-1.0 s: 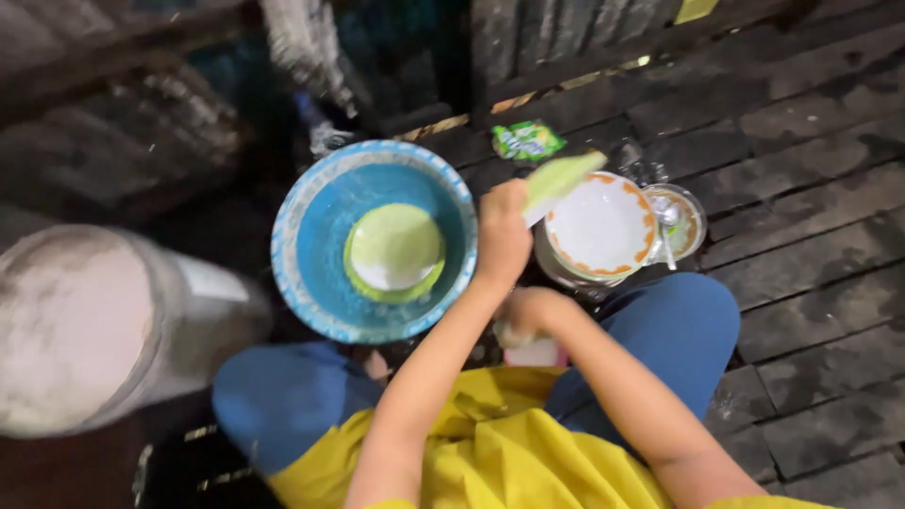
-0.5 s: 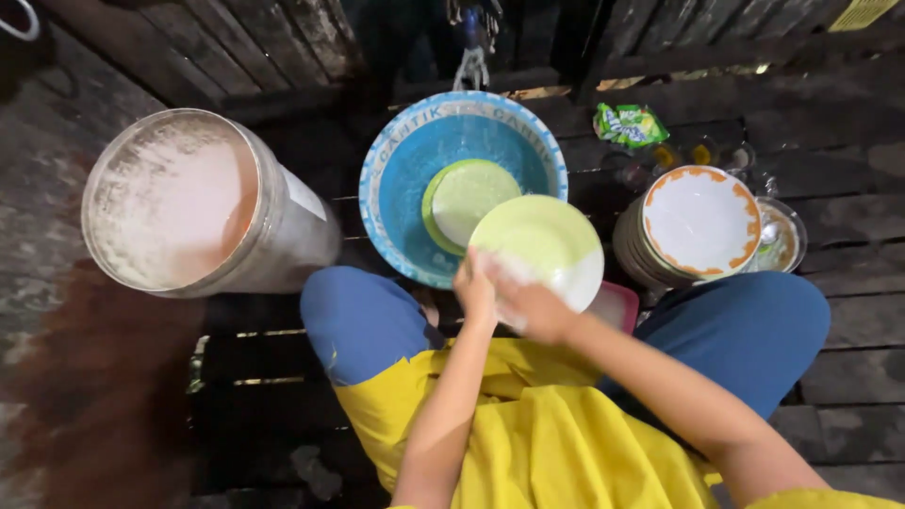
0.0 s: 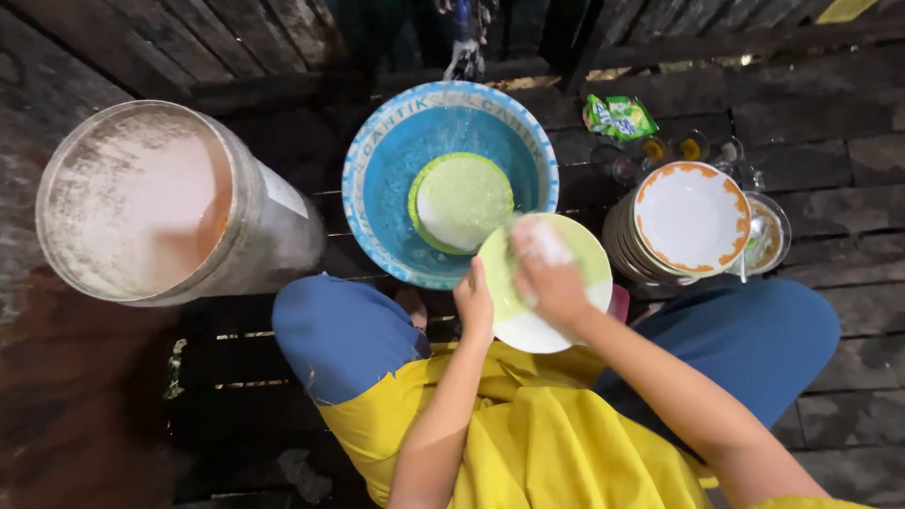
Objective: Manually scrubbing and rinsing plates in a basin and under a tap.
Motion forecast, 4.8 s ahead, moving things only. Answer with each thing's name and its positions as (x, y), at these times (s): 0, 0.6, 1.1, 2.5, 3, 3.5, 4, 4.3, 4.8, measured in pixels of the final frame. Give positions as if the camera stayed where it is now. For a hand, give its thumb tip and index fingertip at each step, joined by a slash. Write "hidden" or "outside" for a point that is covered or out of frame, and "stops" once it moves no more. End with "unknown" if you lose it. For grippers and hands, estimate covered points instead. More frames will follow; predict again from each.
light green plate: (543, 283) (551, 286) (505, 273) (515, 282) (516, 276) (517, 282) (509, 280) (515, 276) (510, 284)
soapy green sponge: (534, 246) (540, 237) (540, 261) (538, 250) (505, 288) (515, 258) (526, 246) (482, 281) (520, 250)
left hand: (475, 258)/(488, 265) (486, 260)/(494, 262) (451, 262)/(459, 267) (462, 265)/(474, 288) (459, 264)/(475, 287) (459, 265)/(474, 285) (460, 264)/(471, 286) (451, 266)/(471, 288) (459, 265)/(471, 282)
right hand: (516, 277)/(512, 237) (527, 272)/(521, 236) (522, 288)/(521, 248) (525, 265)/(512, 242) (480, 314)/(467, 280) (487, 276)/(481, 243) (527, 270)/(510, 243) (477, 297)/(468, 263) (508, 265)/(499, 235)

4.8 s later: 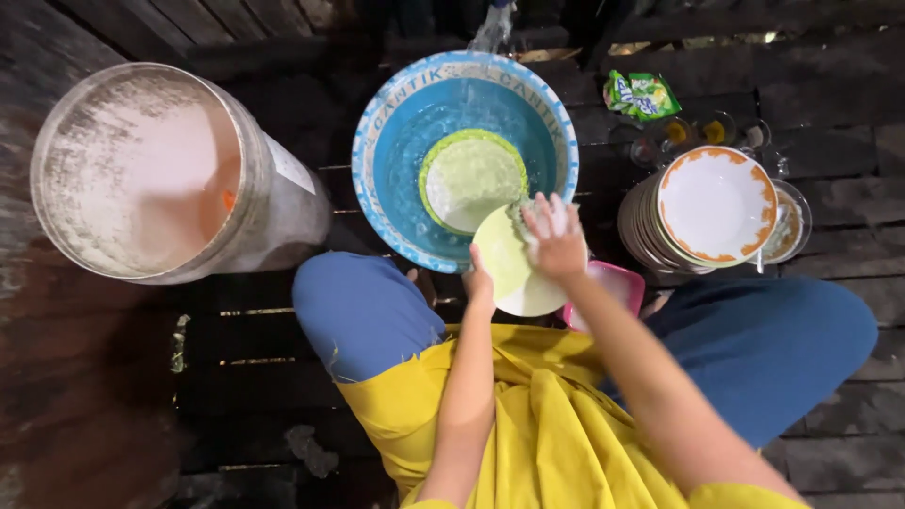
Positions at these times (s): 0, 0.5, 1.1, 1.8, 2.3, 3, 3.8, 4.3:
light green plate: (526, 260) (525, 247) (549, 227) (568, 219) (507, 206) (526, 221) (519, 213) (541, 196)
soapy green sponge: (539, 226) (523, 278) (631, 212) (585, 236) (548, 233) (586, 205) (583, 246) (572, 248)
left hand: (474, 240)/(485, 257) (470, 234)/(492, 244) (475, 213)/(496, 213) (554, 212)/(548, 245) (457, 186)/(477, 200) (476, 194)/(495, 204) (468, 189)/(488, 200) (546, 219)/(499, 190)
right hand: (526, 241)/(518, 209) (529, 294)/(510, 274) (587, 203)/(605, 181) (546, 258)/(565, 213) (542, 233)/(546, 205) (579, 203)/(587, 185) (579, 194)/(568, 198) (545, 255)/(562, 241)

